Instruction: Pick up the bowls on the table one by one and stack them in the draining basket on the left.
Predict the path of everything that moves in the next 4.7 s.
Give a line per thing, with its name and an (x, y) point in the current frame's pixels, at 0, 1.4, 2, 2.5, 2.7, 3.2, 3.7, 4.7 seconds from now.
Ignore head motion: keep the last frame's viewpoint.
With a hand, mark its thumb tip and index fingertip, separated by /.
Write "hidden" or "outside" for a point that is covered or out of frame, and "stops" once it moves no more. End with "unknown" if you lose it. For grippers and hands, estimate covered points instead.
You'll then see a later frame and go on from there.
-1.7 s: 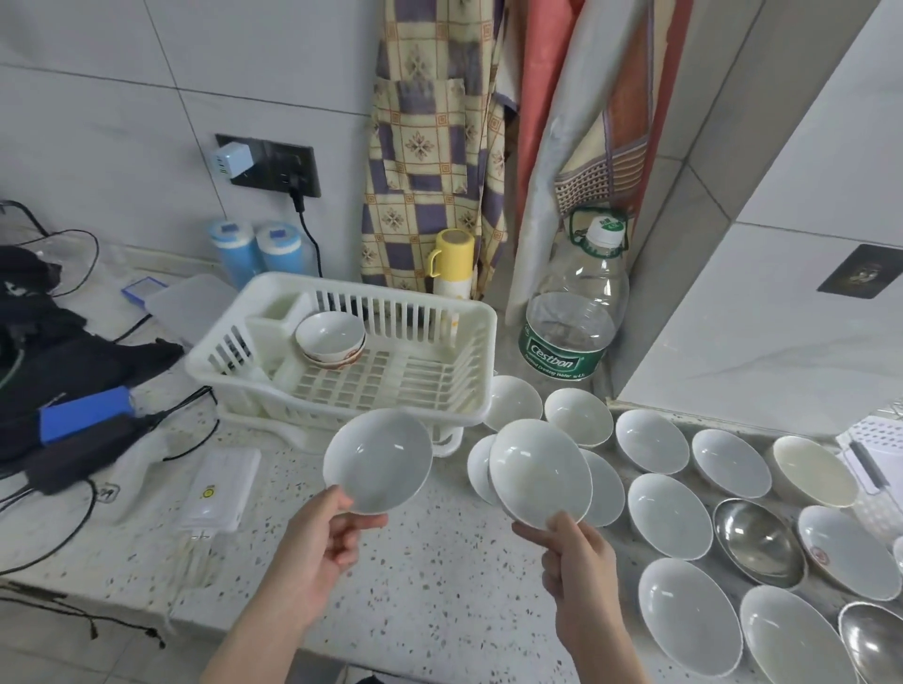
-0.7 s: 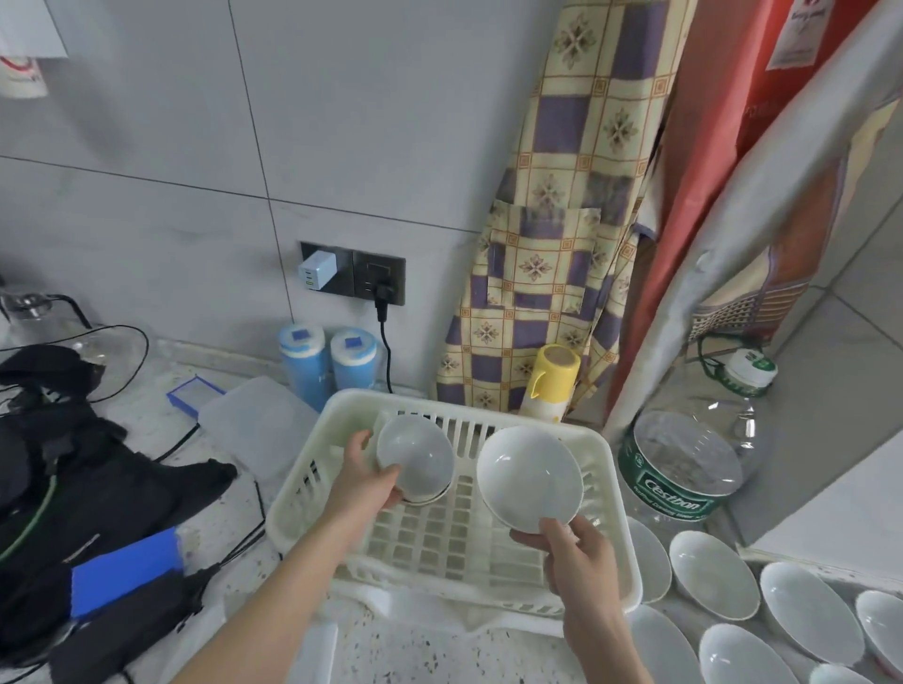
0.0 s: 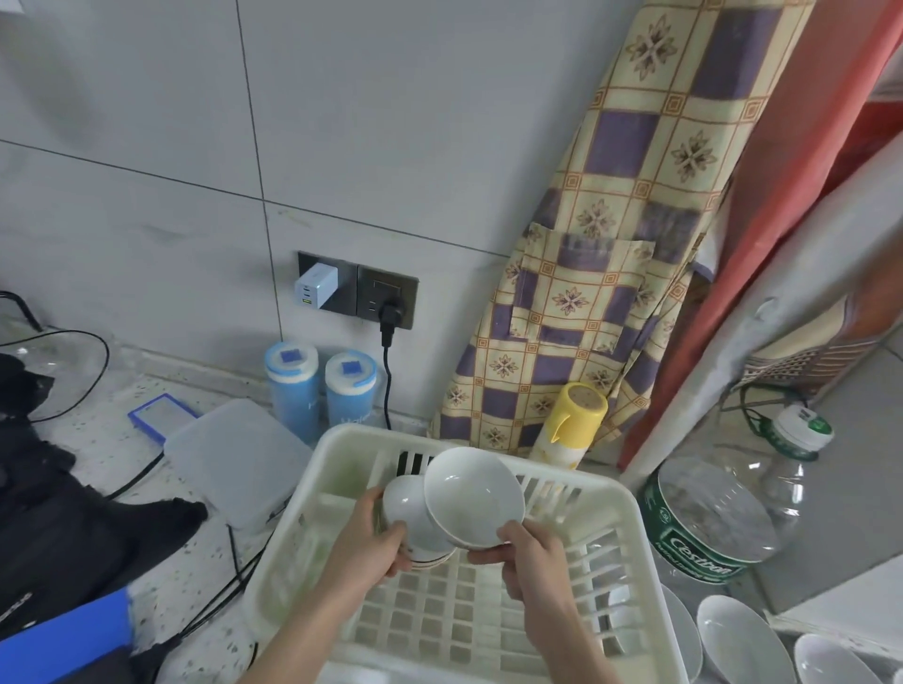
white ceramic bowl: (474, 496) (428, 512) stops
left hand: (396, 528)/(397, 488) (390, 509)/(389, 491) (385, 517)/(390, 490) (382, 514)/(388, 492) (387, 520)/(378, 496) outside outside outside
right hand: (502, 535)/(493, 536) (466, 531)/(452, 538) (461, 529)/(458, 519) (480, 531)/(484, 516) (545, 580)/(541, 552) outside outside outside

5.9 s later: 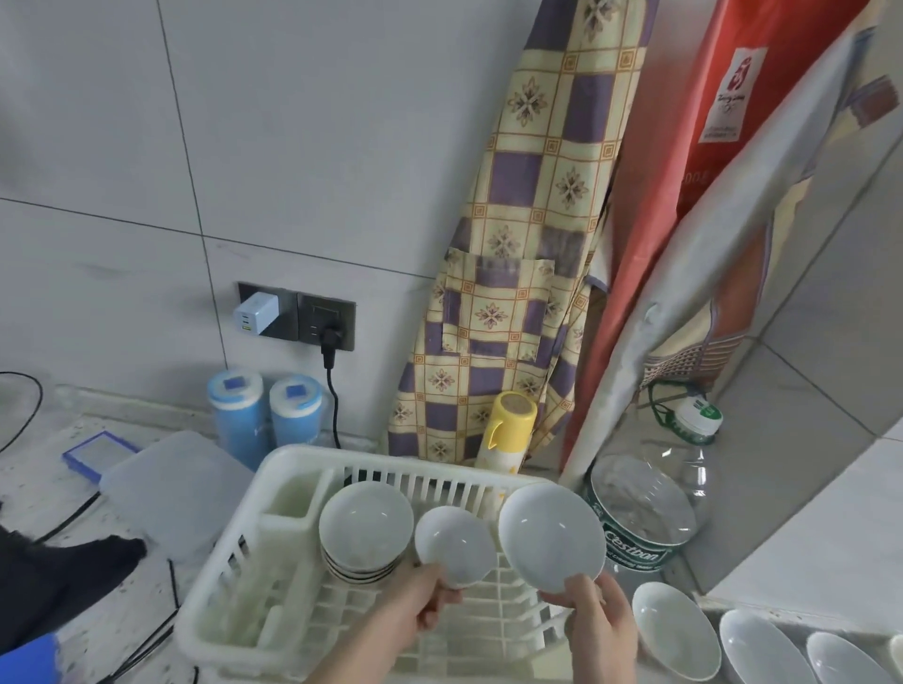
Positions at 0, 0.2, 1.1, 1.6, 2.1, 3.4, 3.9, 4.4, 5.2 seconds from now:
white ceramic bowl: (454, 546) (448, 547) (444, 573) (443, 583) (448, 592) hidden hidden hidden hidden
white ceramic bowl: (550, 537) (520, 523) (463, 526) (459, 543) (457, 544) (448, 548) stops
white ceramic bowl: (611, 619) (611, 619) (611, 619) (611, 619) (611, 619) (611, 619) (611, 619) (598, 620) outside
white ceramic bowl: (676, 630) (676, 630) (676, 630) (676, 630) (676, 630) (676, 630) (676, 630) (678, 629) (716, 648)
left hand: (436, 583)/(441, 565) (432, 582)/(440, 567) (424, 562)/(449, 573) (425, 548)/(448, 576) (429, 557)/(441, 577) (563, 640)/(576, 654) outside (589, 664)/(585, 657) outside
right hand: (569, 581)/(564, 565) (532, 568)/(533, 549) (490, 550)/(493, 529) (486, 556)/(487, 537) (489, 564)/(482, 561) (618, 615)/(603, 601) outside (685, 677)/(669, 680) outside

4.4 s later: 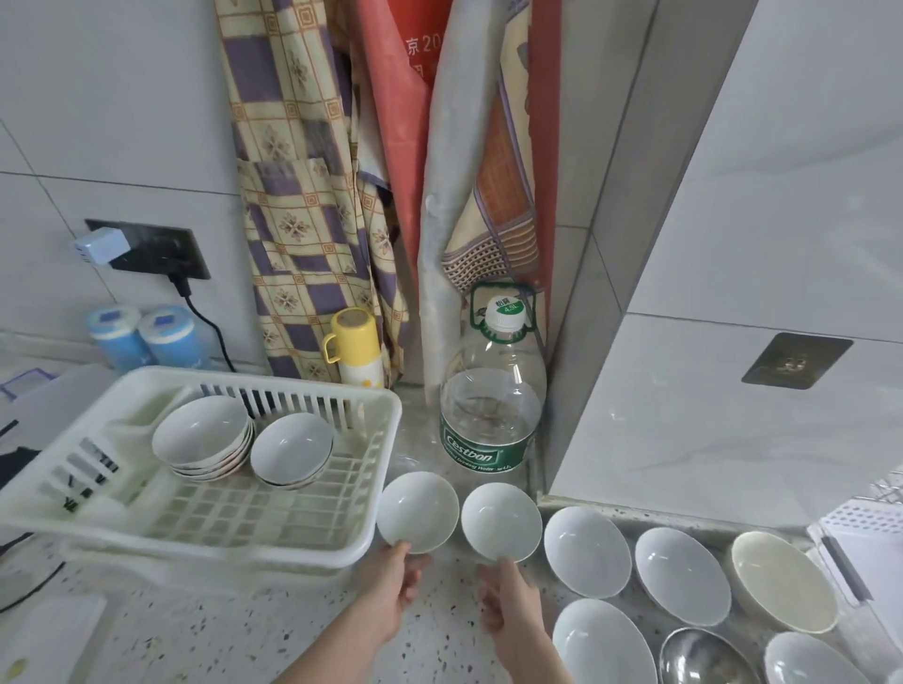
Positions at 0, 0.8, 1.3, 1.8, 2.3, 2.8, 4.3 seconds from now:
white ceramic bowl: (418, 512) (411, 600) (300, 557) (172, 456) (158, 402) (160, 400) (277, 424)
white ceramic bowl: (501, 522) (495, 532) (435, 448) (305, 433) (288, 429) (285, 439) (266, 473)
left hand: (407, 549)/(411, 545) (371, 628)/(384, 625) (240, 582)/(254, 584) (128, 487)/(150, 482) (128, 444)/(147, 438) (137, 445)/(142, 441) (237, 441)/(250, 439)
right hand: (494, 562)/(483, 564) (500, 581)/(484, 593) (447, 505)/(428, 513) (329, 464)/(314, 477) (310, 458)/(302, 468) (306, 458)/(325, 446) (310, 436)/(315, 432)

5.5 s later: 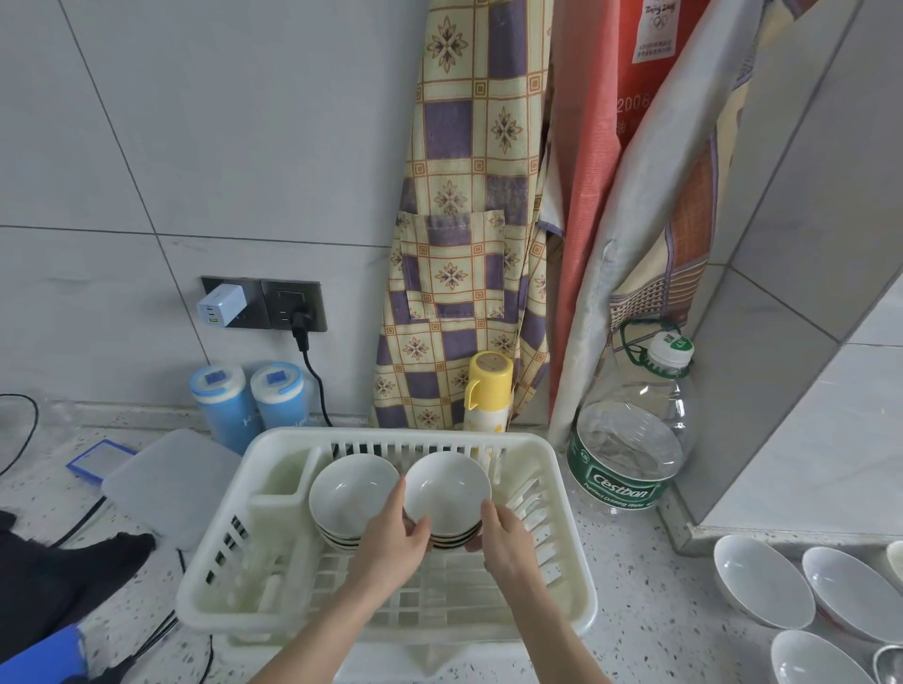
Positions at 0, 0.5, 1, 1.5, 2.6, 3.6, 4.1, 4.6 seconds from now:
white ceramic bowl: hidden hidden outside outside outside (419, 590) (289, 506) (280, 499)
white ceramic bowl: (820, 660) (820, 660) (820, 660) (820, 660) (808, 683) (613, 549) (417, 561) (404, 556)
left hand: (427, 513)/(404, 469) (441, 540)/(427, 498) (472, 578)/(478, 597) outside outside (384, 647)/(390, 589) (269, 549)/(259, 517) (267, 541)/(270, 521)
right hand: (486, 502)/(469, 516) (487, 502)/(471, 510) (535, 499)/(538, 468) (887, 675)/(855, 641) outside (661, 603)/(644, 604) (461, 568)/(457, 598) (441, 562)/(428, 583)

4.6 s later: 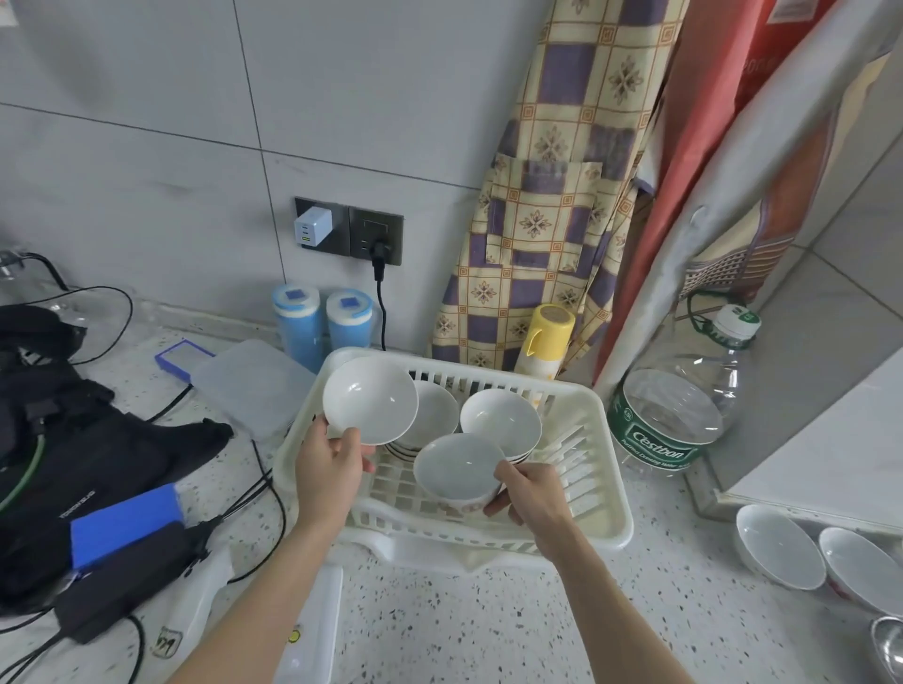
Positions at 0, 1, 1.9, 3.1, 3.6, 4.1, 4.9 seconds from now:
white ceramic bowl: (370, 399) (380, 405) (387, 408) (388, 410) (389, 410) (407, 422) (424, 446)
white ceramic bowl: (460, 470) (451, 487) (450, 488) (452, 495) (451, 492) (447, 491) (454, 498)
left hand: (351, 435)/(354, 419) (357, 433)/(362, 419) (364, 432)/(369, 424) (365, 431)/(367, 425) (367, 433)/(369, 424) (370, 441)/(381, 426) (382, 458)/(396, 452)
right hand: (499, 476)/(486, 491) (487, 491)/(481, 515) (487, 493)/(483, 511) (487, 504)/(486, 524) (480, 501)/(488, 519) (482, 503)/(489, 522) (491, 494)/(490, 516)

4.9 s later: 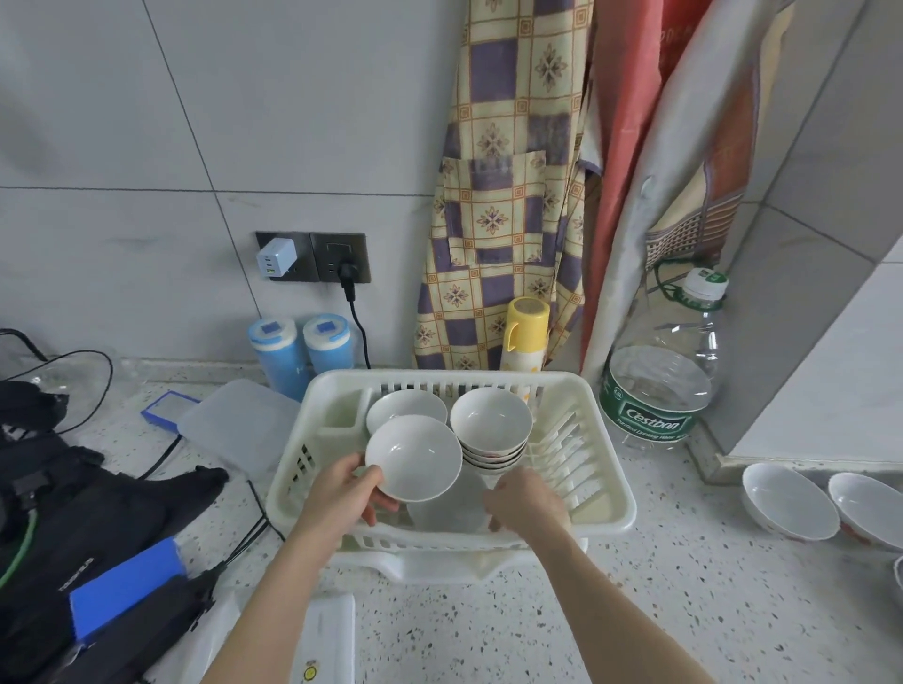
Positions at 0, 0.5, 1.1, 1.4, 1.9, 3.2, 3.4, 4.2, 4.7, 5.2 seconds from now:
white ceramic bowl: (413, 457) (441, 483) (447, 489) stops
white ceramic bowl: (454, 505) (471, 523) hidden hidden hidden hidden hidden hidden hidden hidden
white ceramic bowl: (790, 502) (790, 502) (790, 502) (790, 502) (790, 502) (790, 502) (790, 502) (790, 502) (785, 499) (775, 491)
left hand: (374, 475)/(388, 468) (406, 492)/(413, 490) (418, 493)/(410, 487) (417, 494)/(409, 487) (416, 499)/(411, 486) (412, 465)/(408, 466) (410, 455)/(411, 459) (802, 535)/(767, 539) (781, 537)/(775, 525) (764, 528)/(761, 518)
right hand: (490, 494)/(493, 517) (491, 497)/(488, 516) (494, 495)/(496, 515) (497, 500)/(492, 516) (500, 507)/(497, 512) (492, 465)/(486, 456) (524, 461)/(509, 450) outside outside outside

